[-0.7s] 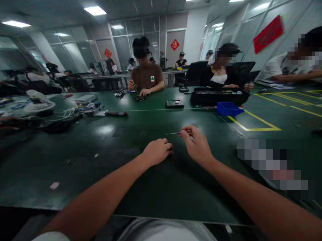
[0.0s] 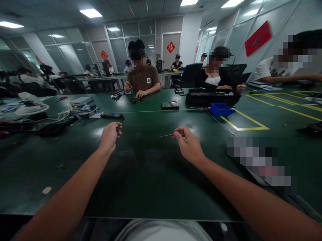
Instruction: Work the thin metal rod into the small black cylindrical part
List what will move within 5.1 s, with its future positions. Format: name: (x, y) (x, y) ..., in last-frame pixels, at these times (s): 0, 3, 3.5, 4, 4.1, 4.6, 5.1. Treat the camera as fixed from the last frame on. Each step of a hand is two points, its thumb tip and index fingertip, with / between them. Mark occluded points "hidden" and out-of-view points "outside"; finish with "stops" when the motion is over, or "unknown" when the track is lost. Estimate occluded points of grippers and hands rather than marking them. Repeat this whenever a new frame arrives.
small black cylindrical part with silver rim: (118, 129) hidden (21, 164) (40, 155) (48, 147) (123, 127) (153, 138)
thin metal rod screwdriver with red handle: (173, 135) (170, 138) stops
right hand: (175, 132)/(173, 133) (173, 134)/(171, 136) (173, 134)/(171, 136) (170, 136)/(169, 137) stops

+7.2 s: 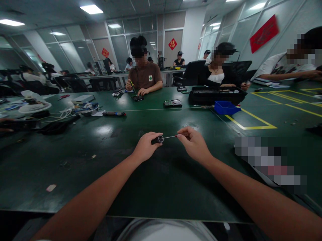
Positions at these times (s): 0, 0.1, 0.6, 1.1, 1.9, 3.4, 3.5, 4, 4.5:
right hand: (177, 134)/(177, 134) (178, 132)/(176, 136) (179, 133)/(176, 132) (179, 130)/(179, 131) (180, 127)/(180, 133) (183, 126)/(180, 132) (184, 126)/(181, 132) (181, 127)/(180, 131) (178, 133)/(176, 135)

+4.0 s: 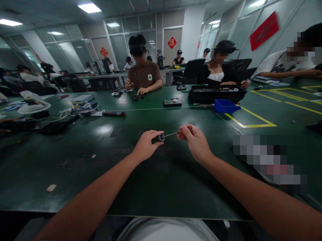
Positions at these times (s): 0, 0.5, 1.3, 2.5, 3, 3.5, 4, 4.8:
right hand: (181, 126)/(179, 130) (178, 132)/(176, 134) (180, 130)/(176, 130) (178, 130)/(179, 134) (177, 132)/(174, 137) (179, 131)/(178, 132) (182, 125)/(182, 129) (177, 133)/(177, 134)

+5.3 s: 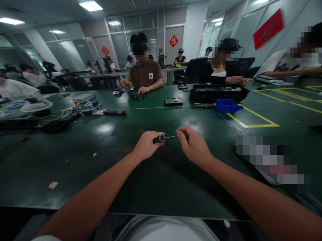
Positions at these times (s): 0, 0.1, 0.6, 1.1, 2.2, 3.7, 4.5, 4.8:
right hand: (178, 132)/(175, 134) (178, 133)/(175, 135) (180, 129)/(180, 129) (185, 126)/(183, 129) (174, 134)/(180, 137) (179, 132)/(176, 129) (181, 127)/(179, 129) (180, 128)/(179, 129)

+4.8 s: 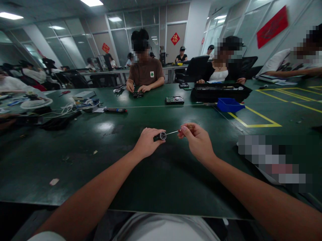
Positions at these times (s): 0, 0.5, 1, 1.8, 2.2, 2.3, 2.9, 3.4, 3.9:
right hand: (181, 126)/(181, 128) (180, 127)/(180, 131) (177, 133)/(175, 137) (179, 132)/(174, 130) (179, 133)/(177, 130) (179, 133)/(179, 131) (181, 127)/(181, 130) (184, 125)/(182, 129) (184, 125)/(181, 128)

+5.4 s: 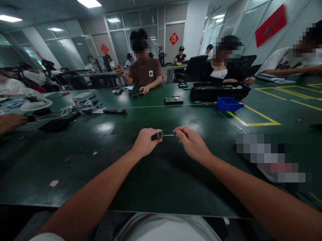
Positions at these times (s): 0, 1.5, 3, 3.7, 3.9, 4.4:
right hand: (177, 131)/(173, 134) (183, 123)/(181, 128) stops

